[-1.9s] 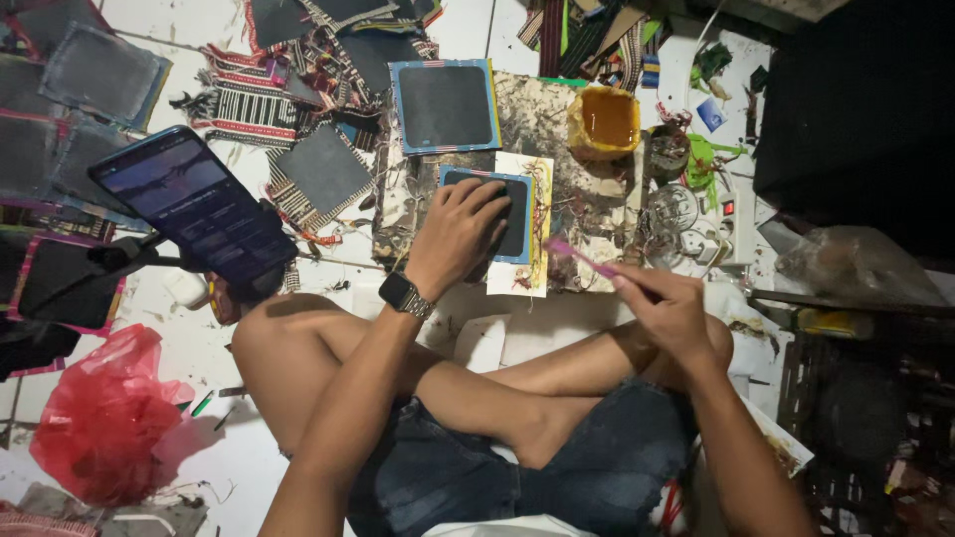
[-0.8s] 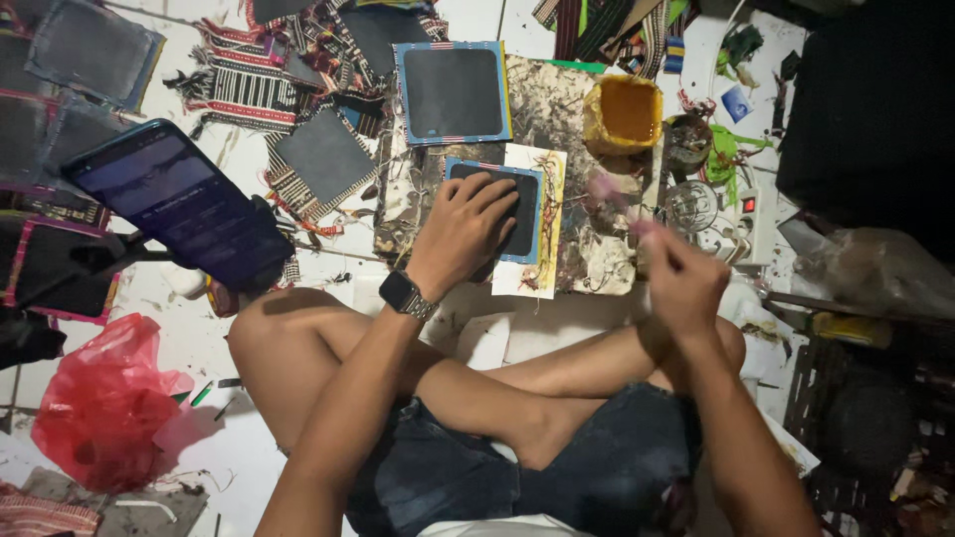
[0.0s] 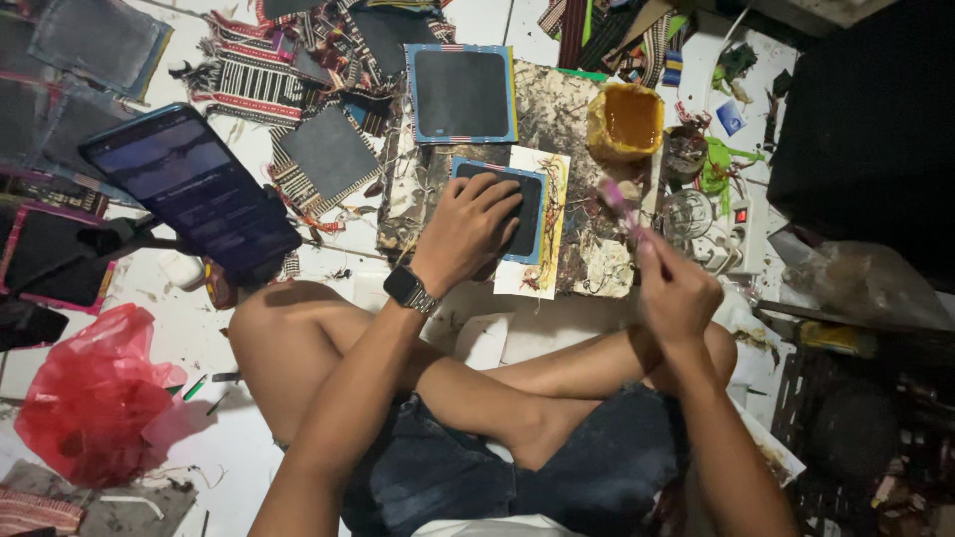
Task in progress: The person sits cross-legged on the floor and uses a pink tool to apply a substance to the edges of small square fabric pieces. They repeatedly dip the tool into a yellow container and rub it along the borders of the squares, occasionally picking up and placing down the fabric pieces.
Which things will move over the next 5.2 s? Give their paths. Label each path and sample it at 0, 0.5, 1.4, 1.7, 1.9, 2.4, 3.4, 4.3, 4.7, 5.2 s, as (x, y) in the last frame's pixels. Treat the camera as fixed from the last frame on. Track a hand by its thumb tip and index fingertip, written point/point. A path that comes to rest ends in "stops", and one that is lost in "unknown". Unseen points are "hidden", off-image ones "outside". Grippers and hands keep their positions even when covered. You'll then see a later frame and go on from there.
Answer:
pink toothbrush: (633, 225) (576, 233) (572, 288) (577, 198) (578, 202) (576, 259) (640, 309) (633, 312) (632, 311) (660, 266)
blue-edged fabric square with black center: (497, 210) (496, 210) (497, 211) (498, 209) (498, 209) (497, 210) (498, 217) (491, 213) (493, 210) (514, 223)
left hand: (517, 220)/(521, 199) (514, 218)/(521, 198) (515, 218)/(522, 200) (516, 217)/(520, 203) (516, 218)/(520, 203) (516, 217)/(520, 204) (509, 210)/(511, 166) (469, 213)/(454, 194) (463, 207)/(450, 192) (485, 212)/(483, 185)
right hand: (647, 249)/(646, 229) (597, 250)/(593, 238) (596, 299)/(589, 290) (601, 219)/(595, 208) (600, 221)/(593, 209) (601, 273)/(594, 263) (652, 328)/(653, 313) (646, 338)/(647, 322) (646, 337)/(646, 320) (673, 301)/(673, 280)

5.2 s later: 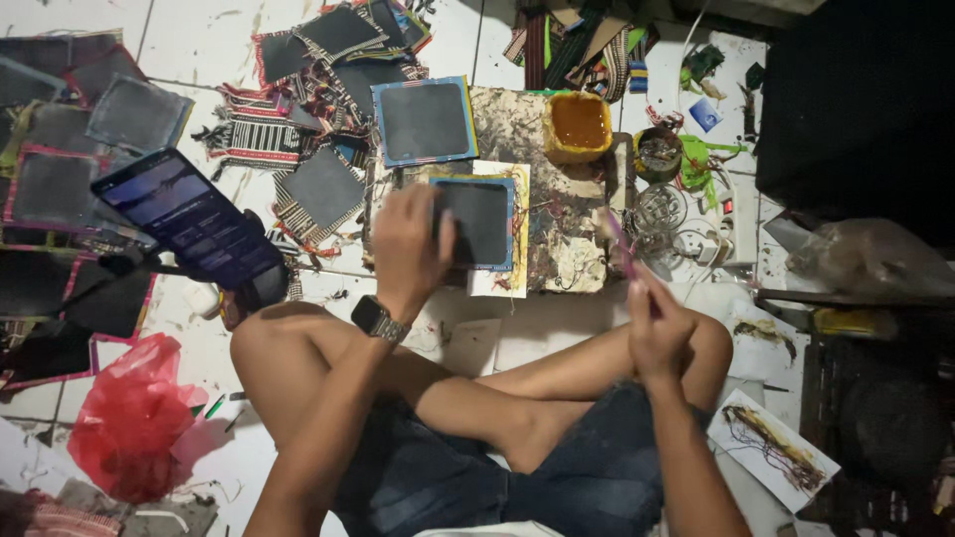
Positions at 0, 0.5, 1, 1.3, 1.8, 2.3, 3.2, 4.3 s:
pink toothbrush: (624, 254) (596, 140) (584, 225) (575, 291) (657, 155) (598, 262) (542, 231) (548, 290)
left hand: (443, 214)/(439, 190) (483, 242)/(488, 234) (481, 239)/(484, 223) stops
right hand: (639, 286)/(639, 266) (613, 167)/(605, 151) (607, 236)/(597, 226) (606, 300)/(593, 288) (678, 189)/(676, 167) (623, 272)/(611, 258) (566, 249)/(553, 233) (577, 300)/(564, 291)

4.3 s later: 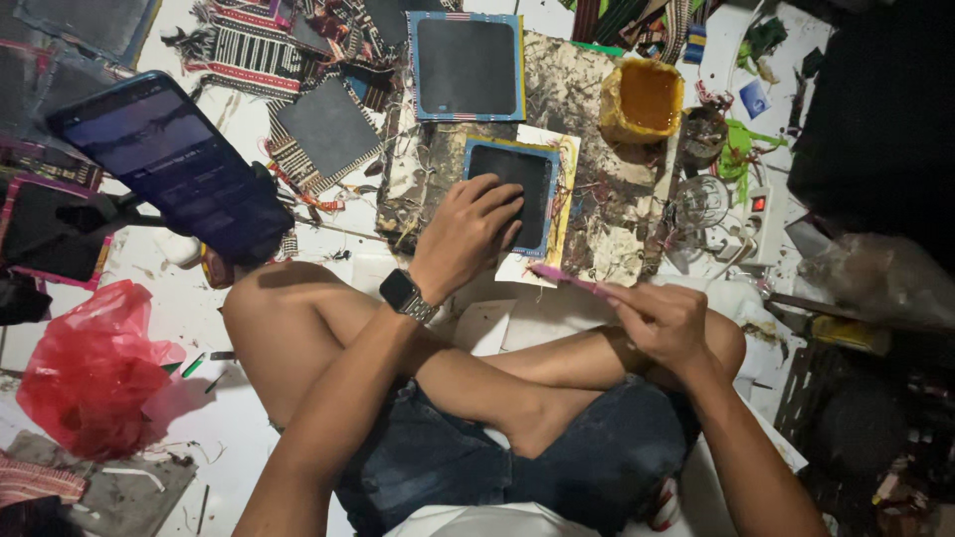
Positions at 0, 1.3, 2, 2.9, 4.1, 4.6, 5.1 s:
pink toothbrush: (583, 285) (643, 296) (655, 290) (651, 287) (654, 280) (673, 124) (740, 122)
blue-edged fabric square with black center: (509, 197) (513, 202) (502, 186) (468, 188) (513, 213) (510, 201) (507, 200)
left hand: (518, 220)/(523, 204) (476, 203)/(460, 189) (450, 164)/(450, 162) (473, 197)/(438, 197) (481, 303)/(479, 283) (524, 223)/(529, 216) (509, 220)/(525, 204)
right hand: (613, 299)/(603, 289) (653, 321)/(658, 304) (660, 317)/(662, 297) (657, 315)/(660, 296) (665, 309)/(669, 290) (689, 149)/(683, 131) (753, 169)/(759, 136)

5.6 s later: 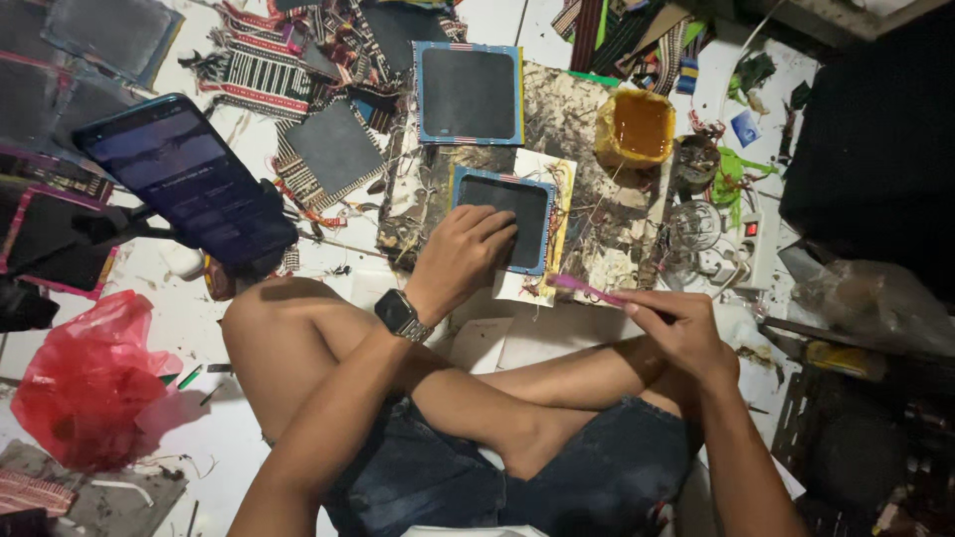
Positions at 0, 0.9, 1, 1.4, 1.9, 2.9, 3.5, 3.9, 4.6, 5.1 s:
pink toothbrush: (600, 295) (585, 288) (588, 262) (582, 245) (575, 294) (621, 262) (587, 230) (581, 298) (576, 303) (645, 305)
left hand: (508, 237)/(516, 230) (507, 237)/(516, 231) (509, 234)/(516, 231) (511, 235)/(517, 232) (509, 240)/(516, 233) (509, 239)/(515, 233) (509, 239)/(516, 232) (509, 242)/(516, 231) (510, 238)/(515, 232) (469, 239)/(482, 219)
right hand: (630, 306)/(622, 296) (615, 303)/(604, 290) (616, 279)/(606, 265) (605, 263)/(599, 248) (607, 309)/(594, 295) (644, 278)/(639, 266) (615, 254)/(604, 239) (610, 309)/(599, 297) (607, 318)/(596, 307) (664, 331)/(659, 313)

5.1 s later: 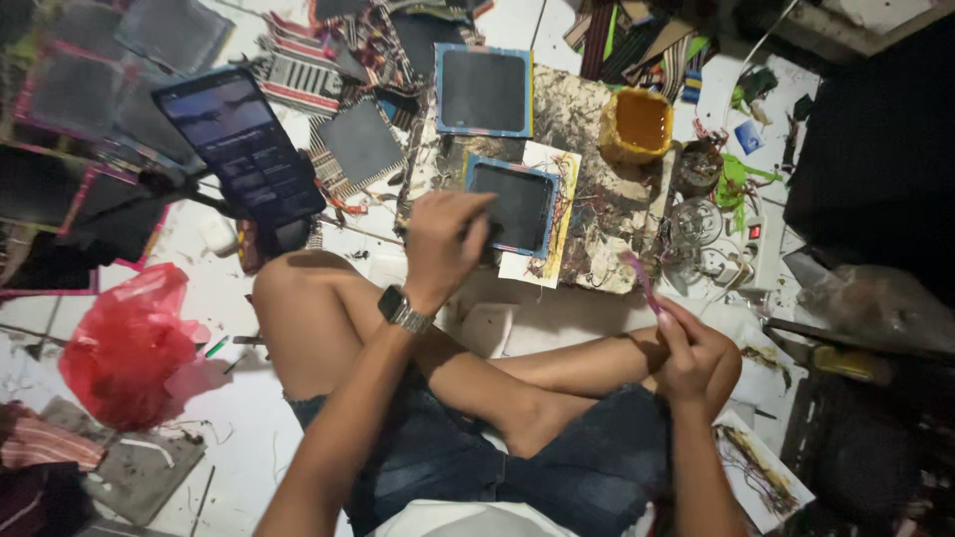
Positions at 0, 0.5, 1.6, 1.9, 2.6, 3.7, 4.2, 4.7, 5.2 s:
pink toothbrush: (648, 291) (639, 306) (643, 308) (645, 304) (640, 305) (636, 298) (663, 143) (662, 187) (589, 226)
left hand: (481, 218)/(493, 198) (476, 239)/(459, 227) (518, 166)/(505, 112) (497, 190)/(514, 171) (490, 192)/(460, 136) (482, 200)/(457, 146) (519, 218)/(523, 208) (521, 211)/(524, 203) (522, 205)/(522, 205)
right hand: (665, 316)/(661, 299) (644, 334)/(646, 316) (645, 340)/(650, 316) (647, 341)/(653, 316) (643, 337)/(648, 313) (645, 329)/(646, 310) (678, 167)/(676, 151) (676, 215)/(672, 199) (609, 245)/(602, 226)

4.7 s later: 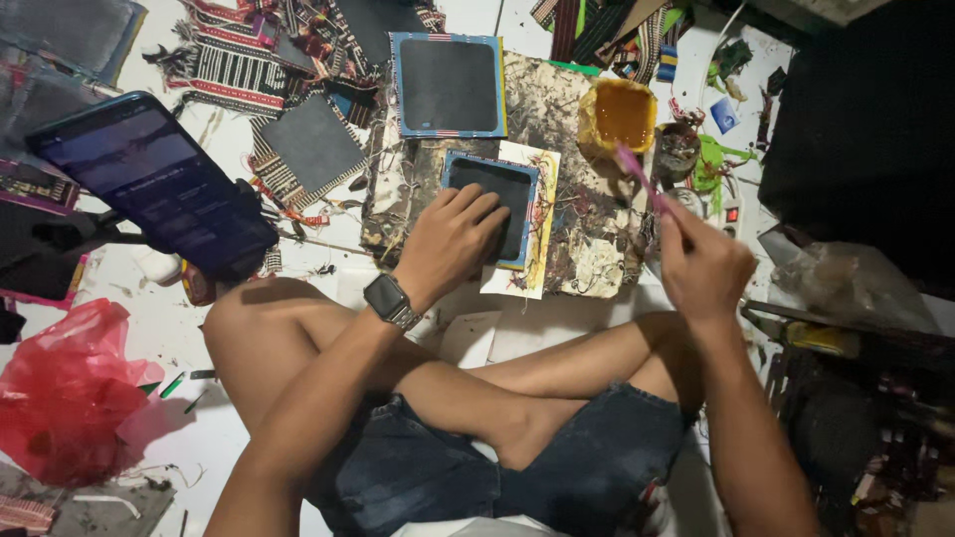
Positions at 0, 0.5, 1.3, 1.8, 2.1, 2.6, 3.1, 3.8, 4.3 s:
pink toothbrush: (649, 188) (572, 230) (562, 273) (572, 187) (560, 295) (651, 138) (648, 143) (574, 274) (569, 203)
right hand: (664, 218)/(660, 201) (594, 249)/(586, 231) (586, 288)/(576, 278) (596, 208)/(588, 196) (587, 308)/(576, 296) (668, 166)/(667, 149) (666, 171)/(664, 153) (601, 283)/(590, 273) (598, 223)/(586, 211)

